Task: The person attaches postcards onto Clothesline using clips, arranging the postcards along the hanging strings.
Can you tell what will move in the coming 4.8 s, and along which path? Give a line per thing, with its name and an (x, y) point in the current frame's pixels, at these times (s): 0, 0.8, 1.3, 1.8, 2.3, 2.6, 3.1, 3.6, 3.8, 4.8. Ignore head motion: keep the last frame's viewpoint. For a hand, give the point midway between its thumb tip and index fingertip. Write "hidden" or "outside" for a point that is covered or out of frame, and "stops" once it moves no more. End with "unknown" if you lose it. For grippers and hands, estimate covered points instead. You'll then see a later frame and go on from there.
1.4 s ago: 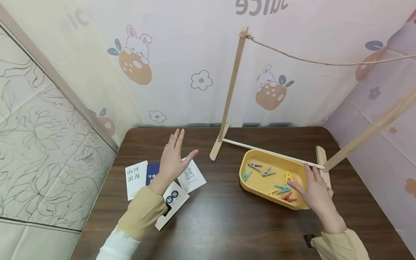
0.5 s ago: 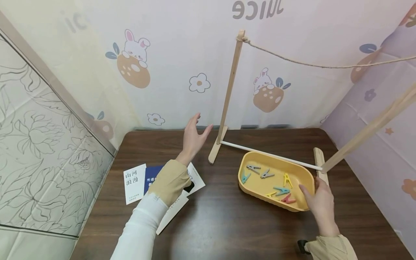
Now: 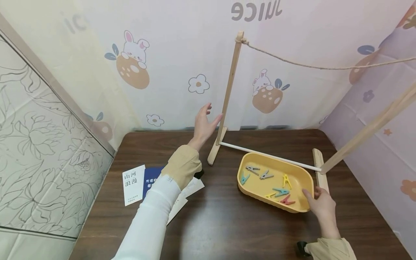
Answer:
wooden clothesline stand with string: (228, 97) (227, 98) (227, 99) (222, 100) (216, 101) (210, 102) (199, 104) (188, 107) (184, 108) (169, 111)
yellow plastic basket of clips: (274, 182) (275, 182) (274, 183) (270, 180) (268, 179) (266, 178) (262, 177) (258, 173) (257, 173) (249, 172)
left hand: (223, 108) (236, 94) (235, 94) (231, 96) (225, 99) (218, 101) (208, 103) (197, 107) (193, 109) (178, 115)
right hand: (320, 190) (322, 194) (322, 195) (317, 191) (314, 188) (312, 187) (307, 182) (301, 176) (299, 175) (290, 170)

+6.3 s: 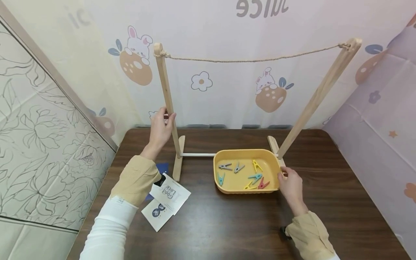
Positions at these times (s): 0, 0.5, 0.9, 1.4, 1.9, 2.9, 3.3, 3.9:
left hand: (179, 110) (175, 117) (189, 134) (212, 157) (232, 181) (237, 192) stops
right hand: (289, 171) (280, 171) (273, 173) (264, 177) (260, 178) stops

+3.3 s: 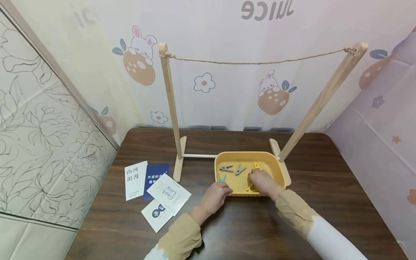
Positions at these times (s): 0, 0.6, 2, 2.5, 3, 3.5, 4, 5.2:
left hand: (238, 194) (238, 194) (237, 191) (215, 183) (192, 182) (171, 184) (159, 187) (158, 193)

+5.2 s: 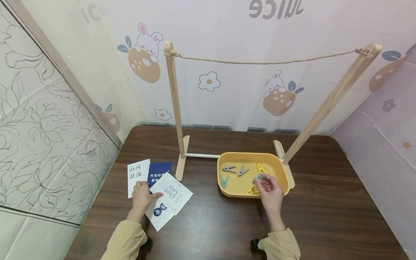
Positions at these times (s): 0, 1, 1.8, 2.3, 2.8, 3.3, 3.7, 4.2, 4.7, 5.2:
teal clothespin: (258, 178) (258, 179) (258, 178) (258, 177) (256, 171) (253, 162) (247, 155) (241, 142) (231, 126) (223, 110)
white Good Luck postcard: (172, 192) (172, 193) (173, 191) (175, 188) (175, 186) (178, 183) (180, 180) (181, 173) (184, 165) (188, 154)
left hand: (160, 192) (160, 194) (160, 187) (164, 181) (168, 178) (173, 175) (175, 170) (178, 161) (181, 151) (184, 140)
right hand: (266, 179) (266, 180) (265, 179) (266, 178) (264, 171) (261, 162) (256, 154) (250, 141) (240, 123) (232, 106)

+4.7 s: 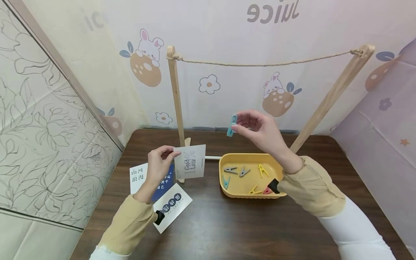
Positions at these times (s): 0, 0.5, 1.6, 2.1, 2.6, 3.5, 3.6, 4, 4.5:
teal clothespin: (232, 126) (224, 110) (210, 80) (207, 67) (204, 55) (195, 46) (193, 46) (190, 47) (191, 49)
white Good Luck postcard: (190, 162) (193, 152) (196, 136) (196, 128) (196, 119) (198, 104) (199, 103) (198, 98) (195, 94)
left hand: (183, 152) (186, 141) (190, 124) (189, 115) (188, 104) (189, 88) (190, 86) (189, 79) (186, 76)
right hand: (241, 124) (233, 106) (218, 75) (215, 61) (211, 49) (200, 38) (199, 39) stops

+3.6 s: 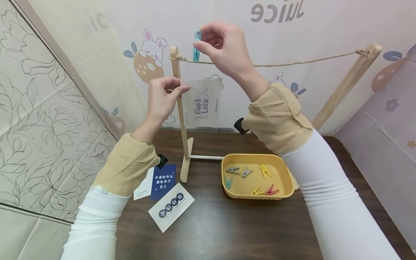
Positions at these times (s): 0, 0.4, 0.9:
white Good Luck postcard: (202, 103) (201, 98) (198, 94)
left hand: (193, 86) (192, 79) (189, 77)

